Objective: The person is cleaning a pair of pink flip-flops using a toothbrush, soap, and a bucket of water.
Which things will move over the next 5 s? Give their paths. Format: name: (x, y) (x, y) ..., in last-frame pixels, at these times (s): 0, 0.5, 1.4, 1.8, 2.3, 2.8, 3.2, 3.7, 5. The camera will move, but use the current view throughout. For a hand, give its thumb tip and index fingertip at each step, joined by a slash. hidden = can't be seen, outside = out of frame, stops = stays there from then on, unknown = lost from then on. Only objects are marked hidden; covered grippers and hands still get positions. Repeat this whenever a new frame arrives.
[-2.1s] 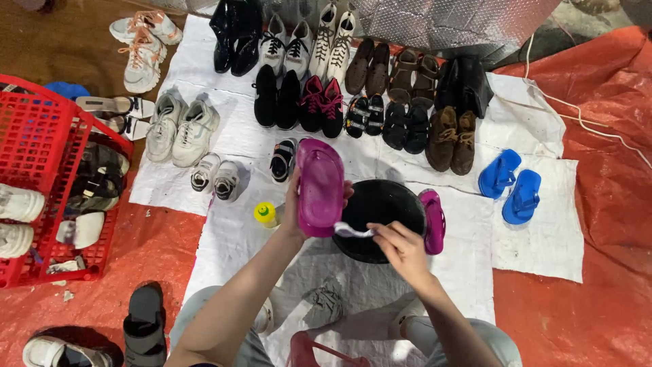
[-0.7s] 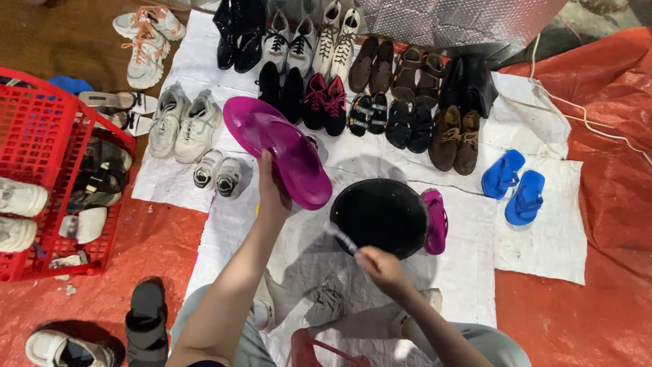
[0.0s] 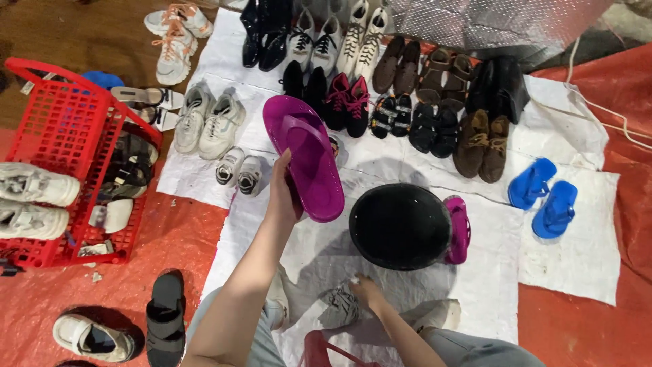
pink flip-flop: (305, 158) (270, 153) (364, 205) (382, 212) (394, 226) (399, 240) (360, 187) (298, 168) (321, 178)
white toothbrush: (356, 280) (378, 297) stops
yellow dish soap bottle: (291, 217) (291, 218) (475, 221) (499, 226) (526, 217) (543, 212) (482, 212) hidden hidden
left hand: (289, 151)/(307, 147) (251, 145)/(268, 141) (372, 183)/(356, 187) (396, 196)/(376, 193) (411, 220)/(397, 201) (413, 262)/(409, 217) (355, 173)/(359, 173) (257, 154)/(285, 155) (298, 168)/(309, 176)
right hand: (350, 282)/(356, 273) (299, 205)/(287, 220) (416, 243)/(447, 206) (439, 231)/(468, 216) (460, 227)/(490, 212) (496, 216)/(520, 210) (487, 212)/(474, 203) (320, 204)/(310, 216) (383, 304)/(389, 299)

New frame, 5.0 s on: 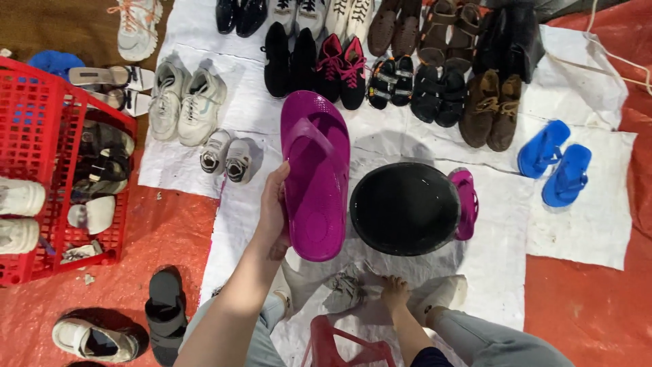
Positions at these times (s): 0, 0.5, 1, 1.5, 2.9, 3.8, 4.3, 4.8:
pink flip-flop: (315, 175) (323, 171) (336, 169) (354, 167) (387, 215) (391, 219) (383, 203) (388, 208)
white toothbrush: (381, 276) (367, 290) (416, 232) (426, 247) (456, 179) (454, 183) (413, 197) (415, 198)
left hand: (287, 166)/(300, 173) (296, 151)/(319, 160) (324, 156)/(334, 156) (343, 158)/(351, 150) (402, 236)/(384, 186) (404, 222)/(390, 190) (406, 224)/(376, 176) (406, 236)/(383, 180)
right hand: (387, 282)/(392, 276) (372, 286)/(377, 280) (426, 235)/(427, 232) (451, 258)/(439, 248) (458, 196)/(454, 193) (463, 203)/(461, 199) (430, 218)/(426, 215) (429, 214)/(428, 211)

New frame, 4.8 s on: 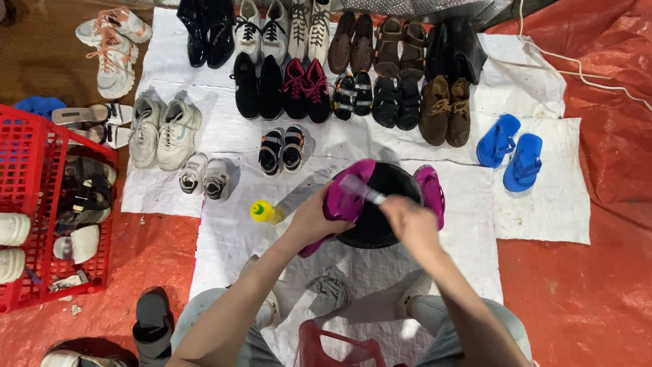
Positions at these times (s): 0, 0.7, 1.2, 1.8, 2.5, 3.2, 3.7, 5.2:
pink flip-flop: (341, 204) (332, 192) (327, 190) (338, 183) (302, 162) (299, 174) (313, 175) (315, 182)
white toothbrush: (367, 193) (365, 201) (361, 202) (351, 204) (358, 208) (353, 280) (377, 272) (377, 272)
grey cloth: (327, 293) (327, 293) (327, 293) (327, 293) (327, 293) (327, 293) (331, 287) (344, 227)
left hand: (357, 225)/(337, 181) (318, 172)/(329, 180) (303, 153)/(332, 169) (342, 169)/(317, 163) (295, 156)/(285, 151) (267, 155)/(297, 154) (296, 161)/(313, 159) (321, 168)/(296, 169)
right hand: (382, 207)/(382, 204) (387, 214)/(382, 211) (381, 216)/(376, 211) (368, 223)/(368, 226) (368, 227)/(373, 233) (364, 282)/(372, 291) (331, 295)/(350, 276) (360, 240)/(346, 227)

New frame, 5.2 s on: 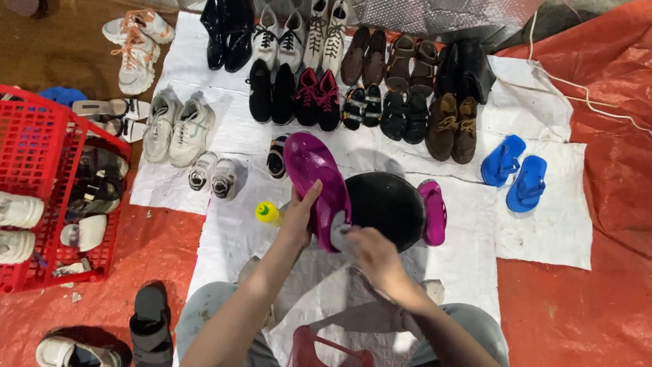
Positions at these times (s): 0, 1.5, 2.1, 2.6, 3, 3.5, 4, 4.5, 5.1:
pink flip-flop: (319, 190) (357, 226) (356, 219) (348, 206) (359, 213) (370, 206) (364, 214) (352, 213) (352, 207)
grey cloth: (343, 234) (402, 186) (402, 166) (377, 197) (389, 185) (385, 213) (383, 188) (377, 186) (383, 184)
left hand: (325, 176)/(301, 176) (373, 236)/(359, 204) (370, 209)/(355, 194) (362, 200)/(343, 181) (374, 229)/(357, 197) (362, 235)/(356, 195) (367, 237)/(361, 196) (368, 203)/(354, 189) (363, 182)/(349, 182)
right hand: (358, 250)/(346, 236) (380, 194)/(387, 176) (383, 190)/(393, 172) (373, 214)/(368, 206) (379, 202)/(379, 191) (370, 218)/(364, 215) (374, 210)/(382, 196) (375, 205)/(372, 191) (382, 203)/(378, 189)

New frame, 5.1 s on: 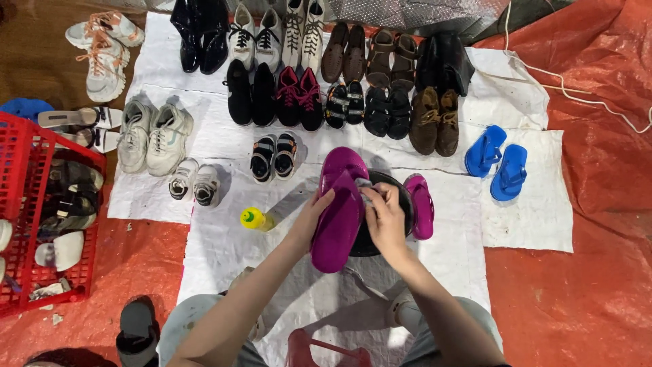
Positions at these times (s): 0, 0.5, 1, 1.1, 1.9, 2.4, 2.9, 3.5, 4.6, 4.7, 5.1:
pink flip-flop: (338, 210) (303, 185) (331, 193) (320, 186) (320, 182) (344, 201) (328, 190) (337, 197) (332, 215) (326, 211) (304, 194)
grey cloth: (367, 192) (339, 225) (336, 214) (336, 212) (364, 207) (384, 191) (357, 216) (329, 222) (325, 210) (319, 219) (321, 234)
left hand: (349, 184)/(335, 184) (285, 167)/(292, 167) (344, 194)/(328, 178) (330, 183)/(312, 171) (312, 179)/(321, 176) (347, 196)/(325, 181) (322, 177)/(316, 174) (319, 183)/(329, 184) (312, 191)/(320, 193) (301, 188)/(314, 188) (291, 179)/(284, 180)
right hand: (369, 203)/(364, 190) (343, 231)/(338, 222) (344, 216)/(342, 201) (340, 228)/(338, 210) (354, 215)/(364, 202) (401, 190)/(393, 176) (356, 216)/(359, 195) (328, 234)/(321, 222) (338, 228)/(325, 221) (333, 234)/(320, 232) (316, 247)/(322, 235)

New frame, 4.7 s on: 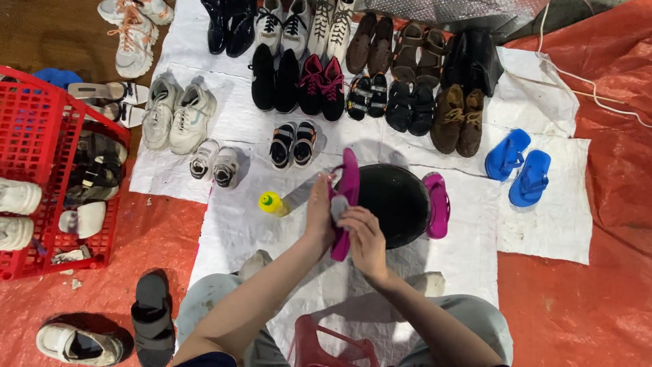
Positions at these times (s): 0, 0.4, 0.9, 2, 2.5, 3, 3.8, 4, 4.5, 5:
pink flip-flop: (345, 202) (324, 183) (357, 168) (350, 174) (358, 201) (366, 220) (366, 227) (364, 222) (371, 218) (371, 217)
grey cloth: (339, 209) (340, 224) (398, 195) hidden (394, 197) (406, 196) (401, 192) (445, 177) (412, 172) (412, 197)
left hand: (323, 177)/(335, 177) (312, 167)/(305, 168) (335, 169)/(305, 147) (357, 186)/(355, 179) (355, 194)/(365, 201) (372, 214)/(375, 214) (384, 229)/(377, 220) (379, 228)/(370, 211) (387, 235)/(375, 197) (382, 217)/(382, 209)
right hand: (352, 225)/(339, 222) (333, 237)/(341, 224) (399, 187)/(413, 171) (369, 223)/(363, 212) (402, 199)/(398, 188) (400, 187)/(407, 185) (405, 194)/(410, 185) (454, 174)/(460, 170) (396, 192)/(389, 181) (404, 192)/(405, 177)

